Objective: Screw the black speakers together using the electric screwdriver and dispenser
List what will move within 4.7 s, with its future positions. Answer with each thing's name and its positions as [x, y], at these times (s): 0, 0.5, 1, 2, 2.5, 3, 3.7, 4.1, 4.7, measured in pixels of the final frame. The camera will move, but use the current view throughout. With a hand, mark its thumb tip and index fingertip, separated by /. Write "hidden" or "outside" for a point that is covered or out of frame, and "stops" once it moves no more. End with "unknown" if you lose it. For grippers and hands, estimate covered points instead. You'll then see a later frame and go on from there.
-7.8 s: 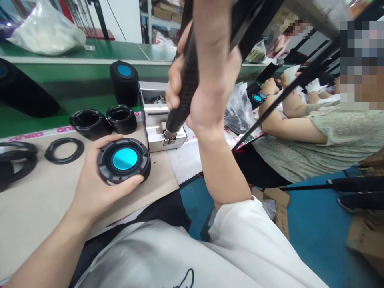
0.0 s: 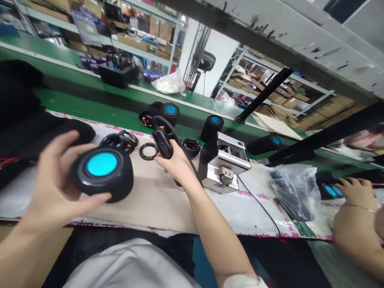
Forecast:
black electric screwdriver: [163, 144] [142, 146] [151, 149] [192, 162] [184, 160] [172, 187] [175, 174] [176, 172] [315, 187]
black speaker with blue end: [104, 172] [113, 188] [131, 181] [138, 186] [143, 181] [146, 183] [151, 186] [153, 185] [150, 182]
black plastic ring: [148, 151] hidden hidden [154, 167] [142, 179] [149, 184] [150, 184] [151, 183] [152, 180]
left hand: [113, 191]/[75, 128] [125, 205]/[110, 163] [146, 197]/[126, 160] [155, 204]/[129, 153] [156, 198]/[136, 155] unknown
right hand: [157, 158]/[159, 148] [143, 157]/[146, 148] unknown

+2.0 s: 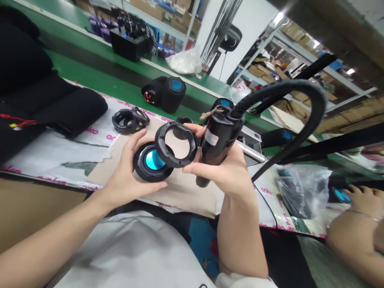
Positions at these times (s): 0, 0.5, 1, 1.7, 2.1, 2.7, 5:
black electric screwdriver: [216, 144] [205, 142] [188, 168] [192, 155] [193, 154] [354, 186] [332, 157]
black speaker with blue end: [153, 163] [157, 159] [161, 161] [166, 164] [167, 164] [164, 161] [206, 169]
black plastic ring: [176, 144] [157, 157] [167, 162] [168, 162] [167, 161] [167, 159] [211, 168]
right hand: [176, 169]/[194, 138] [173, 162]/[183, 129] [162, 180]/[184, 151] [172, 182]/[178, 146] [173, 181]/[178, 144] outside/[365, 160] outside/[334, 139]

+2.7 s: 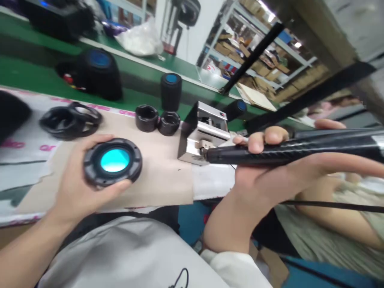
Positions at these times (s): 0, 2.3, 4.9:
black electric screwdriver: [294, 149] [276, 123] hidden
black speaker with blue end: [113, 163] [170, 160] [168, 162]
black plastic ring: [113, 162] [170, 158] [169, 156]
left hand: [134, 175]/[112, 136] [177, 178]/[172, 137] [178, 174]/[169, 139]
right hand: [345, 128]/[302, 121] [331, 80]/[278, 105] unknown

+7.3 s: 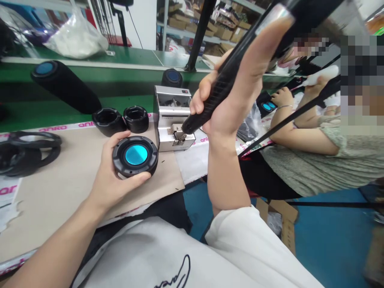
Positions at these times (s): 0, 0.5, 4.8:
black electric screwdriver: [231, 72] [209, 98] [67, 123]
right hand: [243, 39]/[210, 80] [223, 69]/[199, 95] [6, 122]/[44, 112]

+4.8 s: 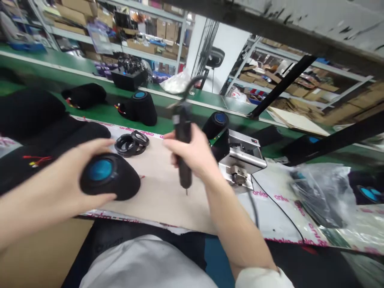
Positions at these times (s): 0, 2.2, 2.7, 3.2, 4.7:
black electric screwdriver: [184, 144] [202, 190] [197, 173] [189, 173] [176, 172]
black speaker with blue end: hidden hidden hidden [139, 178] [147, 180]
black plastic ring: hidden [175, 181] [175, 181] [175, 181] [156, 175]
right hand: [164, 136]/[175, 133] [191, 201]/[197, 186] [188, 186]/[197, 175] [185, 189]/[187, 169] [148, 200]/[162, 152]

